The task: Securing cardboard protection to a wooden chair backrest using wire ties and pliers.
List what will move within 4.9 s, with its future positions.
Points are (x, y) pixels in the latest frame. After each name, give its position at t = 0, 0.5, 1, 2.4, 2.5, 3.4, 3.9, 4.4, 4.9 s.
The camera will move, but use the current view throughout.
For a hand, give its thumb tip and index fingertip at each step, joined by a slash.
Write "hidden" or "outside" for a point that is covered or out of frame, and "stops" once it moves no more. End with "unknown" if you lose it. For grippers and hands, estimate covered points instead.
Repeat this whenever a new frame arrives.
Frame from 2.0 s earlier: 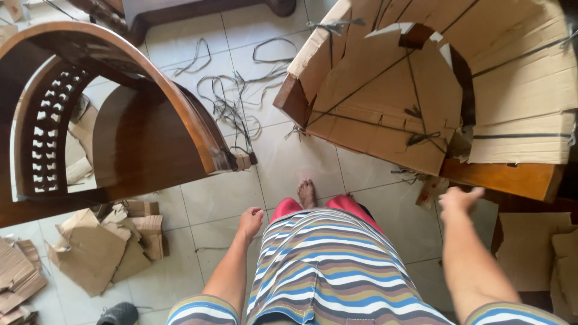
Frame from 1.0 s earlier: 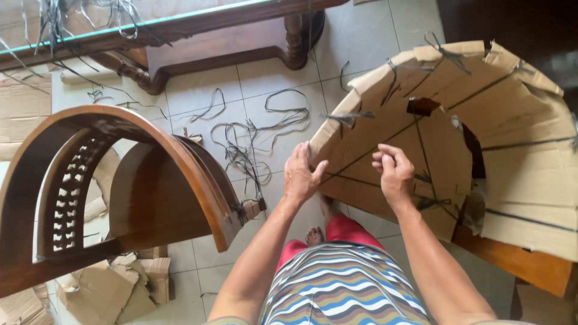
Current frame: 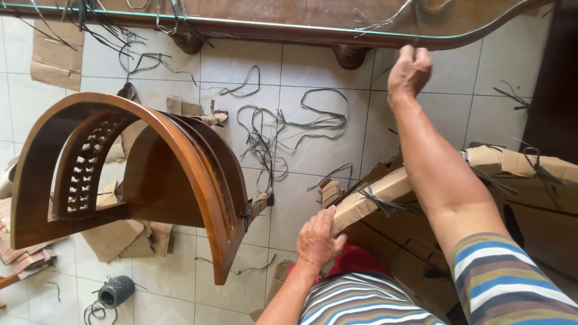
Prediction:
dark grey tie string: (417, 13) (418, 29) (414, 44) (315, 268) (304, 271) outside outside outside outside
left hand: (343, 235)/(333, 209) (342, 235)/(334, 209) (342, 235)/(334, 210) (297, 224)/(307, 223) (289, 234)/(298, 233) (301, 324)/(313, 322) outside (291, 303)/(298, 305) outside
right hand: (408, 50)/(405, 62) (435, 21)/(438, 19) (406, 75)/(411, 78) (331, 313)/(331, 315) (327, 318)/(327, 319) outside outside outside outside

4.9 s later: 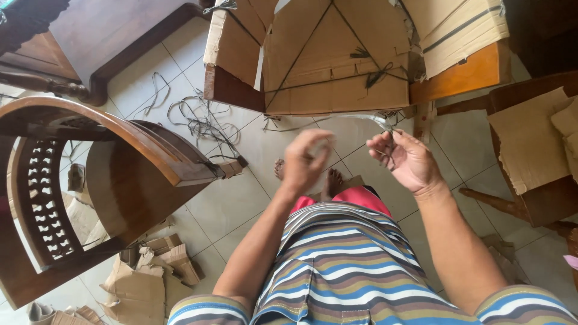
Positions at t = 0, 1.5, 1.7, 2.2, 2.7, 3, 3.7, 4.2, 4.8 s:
dark grey tie string: (375, 122) (374, 131) (379, 132) (362, 145) (373, 139) (382, 140) (377, 156) (400, 146) (404, 131)
left hand: (326, 144)/(328, 131) (354, 140)/(350, 149) (322, 149)/(307, 157) (325, 152)/(314, 161) (368, 135)/(372, 141) (380, 138)/(384, 147) (385, 128)/(390, 123) (408, 146)/(406, 149) (397, 132)/(390, 137)
right hand: (395, 134)/(385, 135) (404, 119)/(398, 130) (451, 115)/(448, 123) (463, 148)/(463, 143) (373, 147)/(361, 142) (377, 141)/(359, 146) (379, 168)/(371, 177) (410, 147)/(402, 142) (433, 122)/(423, 128)

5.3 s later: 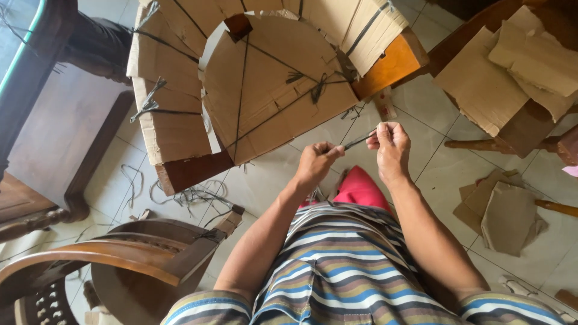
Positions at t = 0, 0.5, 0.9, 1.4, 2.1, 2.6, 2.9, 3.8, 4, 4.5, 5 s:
dark grey tie string: (356, 142) (363, 121) (375, 110) (384, 86) (369, 65) (377, 64) (378, 63) (381, 71) (380, 71) (371, 78) (370, 78)
left hand: (342, 150)/(341, 156) (351, 125)/(348, 133) (360, 117)/(358, 124) (373, 96)/(371, 101) (359, 74)/(358, 77) (372, 69)/(370, 72) (380, 63)/(378, 67) (381, 69)/(380, 72) (375, 81)/(372, 87) (358, 93)/(360, 100) (354, 97)/(356, 103)
right hand: (382, 126)/(378, 129) (381, 110)/(382, 113) (390, 102)/(392, 99) (414, 69)/(414, 65) (455, 60)/(456, 57) (458, 62)/(458, 59) (455, 68)/(453, 67) (404, 52)/(400, 57) (423, 51)/(414, 58) (445, 60)/(440, 67) (442, 67)/(442, 74)

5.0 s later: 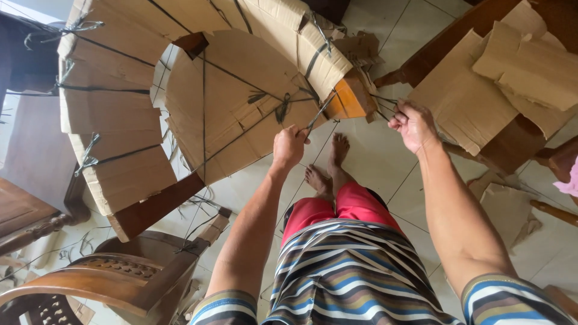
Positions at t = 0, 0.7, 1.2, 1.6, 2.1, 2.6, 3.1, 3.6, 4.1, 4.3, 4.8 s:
dark grey tie string: (321, 111) (325, 111) (328, 111) (327, 106) (327, 108) (319, 104) (363, 108) (319, 94) stops
left hand: (304, 132)/(307, 137) (311, 135)/(314, 135) (318, 138)/(322, 140) (322, 140)/(325, 141) (329, 134)/(330, 131) (323, 124)/(321, 115) (312, 115)/(300, 109) (322, 104)/(322, 102) (311, 112)/(317, 109) (318, 112)/(316, 106) (318, 111)/(319, 108)
right hand: (400, 100)/(399, 108) (399, 114)/(401, 127) (395, 126)/(392, 132) (373, 130)/(372, 137) (361, 123)/(356, 124) (363, 116)/(358, 115) (363, 114)/(359, 113) (364, 112)/(361, 113) (368, 108)/(364, 108) stops

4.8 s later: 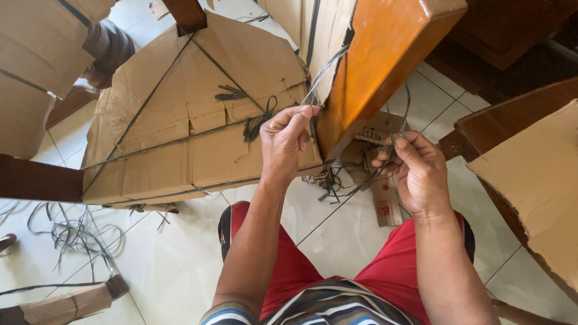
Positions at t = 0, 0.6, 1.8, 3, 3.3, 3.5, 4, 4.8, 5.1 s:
dark grey tie string: (316, 86) (328, 99) (338, 117) (337, 130) (344, 140) (343, 144) (343, 165) (351, 210) (358, 189)
left hand: (309, 110)/(313, 108) (320, 127)/(331, 127) (340, 149)/(339, 140) (316, 196)/(327, 214) (344, 207)/(356, 200) (352, 217)/(364, 212) (362, 243)/(367, 238) (339, 266)/(340, 248) (329, 245)/(333, 230)
right hand: (399, 138)/(391, 141) (357, 162)/(353, 156) (341, 157)/(338, 157) (412, 151)/(371, 152) (407, 156)/(372, 156) (393, 164)/(370, 160) (382, 168)/(364, 166) (359, 177)/(345, 173) (365, 185)/(354, 181)

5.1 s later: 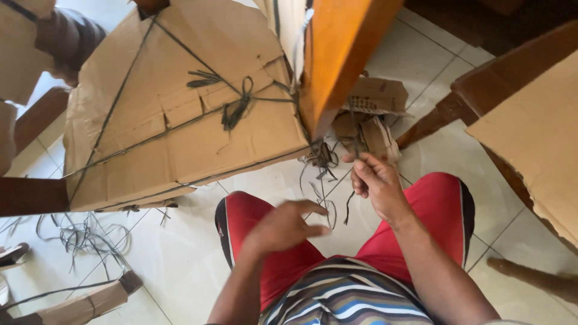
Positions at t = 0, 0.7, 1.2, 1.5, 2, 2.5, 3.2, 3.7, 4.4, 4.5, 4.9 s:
dark grey tie string: (352, 167) (314, 170) (314, 170) (314, 170) (314, 170) (314, 170) (314, 170) (314, 170) hidden hidden hidden
folded cardboard strip with red print: (379, 140) (384, 152) (373, 160) (360, 158) (356, 180) (389, 210) (411, 106) (369, 24) (361, 9) (365, 7) (366, 7)
left hand: (324, 230)/(328, 213) (277, 111)/(281, 122) (276, 112)/(279, 122) (273, 113)/(277, 122) (352, 205)/(350, 187) (372, 231)/(383, 222) (313, 139)/(317, 128) (313, 126)/(297, 103) (321, 99)/(298, 65) (340, 91)/(306, 55) (352, 85)/(319, 43)
right hand: (358, 163)/(347, 159) (374, 171)/(379, 171) (375, 191)/(378, 195) (362, 179)/(359, 189) (360, 233)/(363, 235) (417, 200)/(385, 185) (357, 159)/(392, 123) (306, 70)/(373, 38) (311, 73)/(381, 14) (306, 82)/(371, 21) (319, 110)/(363, 48)

